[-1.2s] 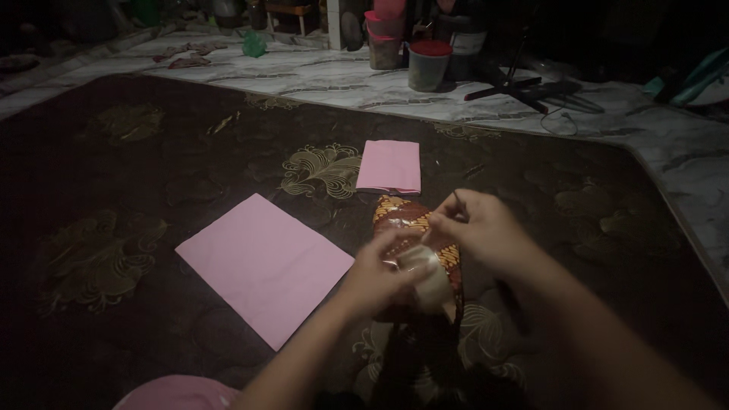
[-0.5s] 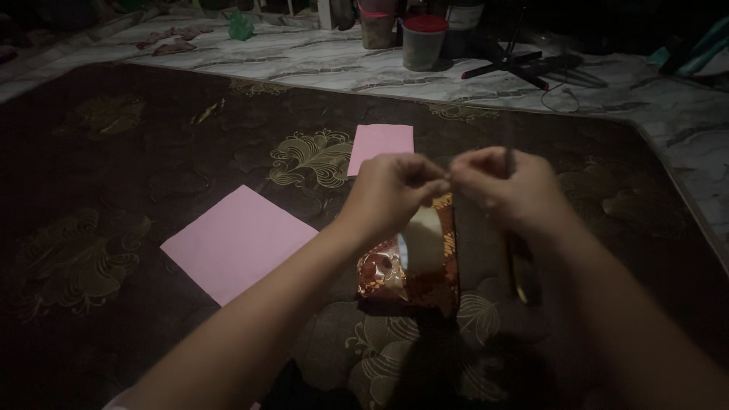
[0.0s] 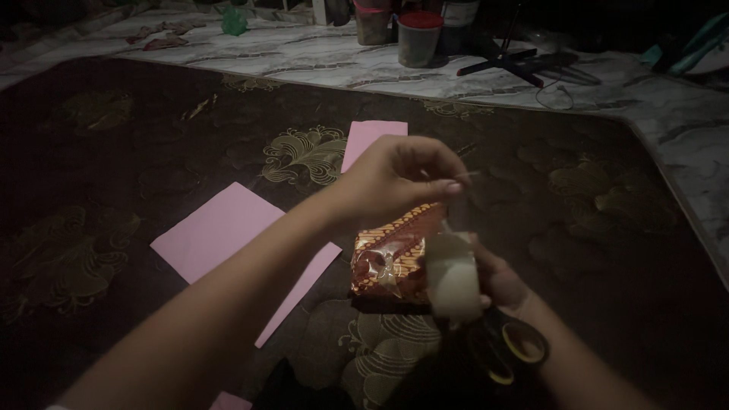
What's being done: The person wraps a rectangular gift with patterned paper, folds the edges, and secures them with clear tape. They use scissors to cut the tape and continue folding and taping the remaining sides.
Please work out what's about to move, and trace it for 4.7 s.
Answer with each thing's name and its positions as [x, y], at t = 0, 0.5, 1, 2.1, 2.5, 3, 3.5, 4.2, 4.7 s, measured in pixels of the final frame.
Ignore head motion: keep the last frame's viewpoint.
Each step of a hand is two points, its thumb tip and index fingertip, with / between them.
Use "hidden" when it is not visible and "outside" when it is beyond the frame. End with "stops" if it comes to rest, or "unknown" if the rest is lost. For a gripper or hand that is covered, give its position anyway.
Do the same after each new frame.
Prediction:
roll of clear tape: [452, 277] [513, 244] [472, 213] [457, 220] [452, 218] [446, 220] [445, 222] [448, 217] [446, 212]
black and yellow scissors: [497, 333] [565, 226] [488, 175] [458, 180] [448, 181] [436, 185] [431, 190] [431, 183] [423, 178]
left hand: [457, 194]/[464, 187] [424, 280]/[430, 274] [424, 275]/[423, 261] [423, 269]/[421, 266] [417, 263]/[415, 260] [413, 264]/[410, 262] [417, 265]/[407, 261] [409, 244]/[410, 238] [422, 260]/[416, 198]
right hand: [475, 236]/[432, 261] [523, 220]/[525, 232] [474, 210]/[481, 195] [454, 219]/[462, 207] [447, 218]/[453, 205] [435, 222]/[446, 207] [436, 224]/[451, 212] [433, 221]/[446, 209] [430, 218]/[440, 200]

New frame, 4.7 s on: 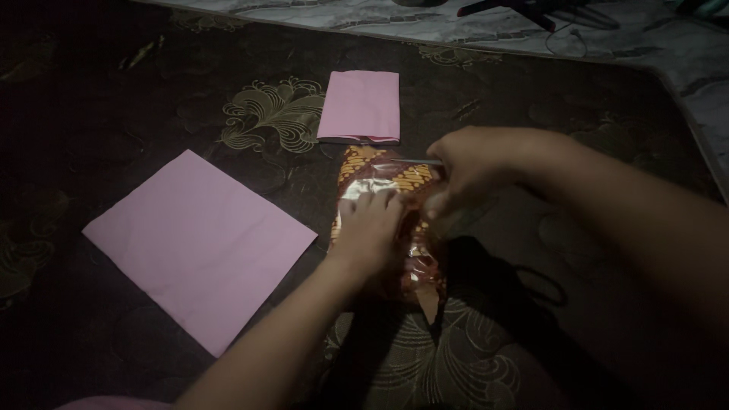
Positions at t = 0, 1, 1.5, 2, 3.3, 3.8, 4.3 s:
roll of clear tape: [453, 210] [454, 208] [466, 200] [445, 219] [453, 210] [456, 211] [462, 211]
black and yellow scissors: [426, 163] [421, 164] [542, 248] [479, 256] [501, 286] [497, 319] [482, 292]
left hand: [418, 265]/[414, 185] [448, 225]/[431, 170] [447, 208]/[452, 186] [426, 218]/[433, 212] [445, 208]/[448, 200] [446, 209]/[452, 203] [454, 214]/[456, 199]
right hand: [434, 217]/[446, 192] [426, 210]/[441, 183] [510, 186]/[507, 188] [448, 209]/[441, 218] [521, 305]/[521, 300] [511, 357]/[529, 344] [469, 325]/[504, 312]

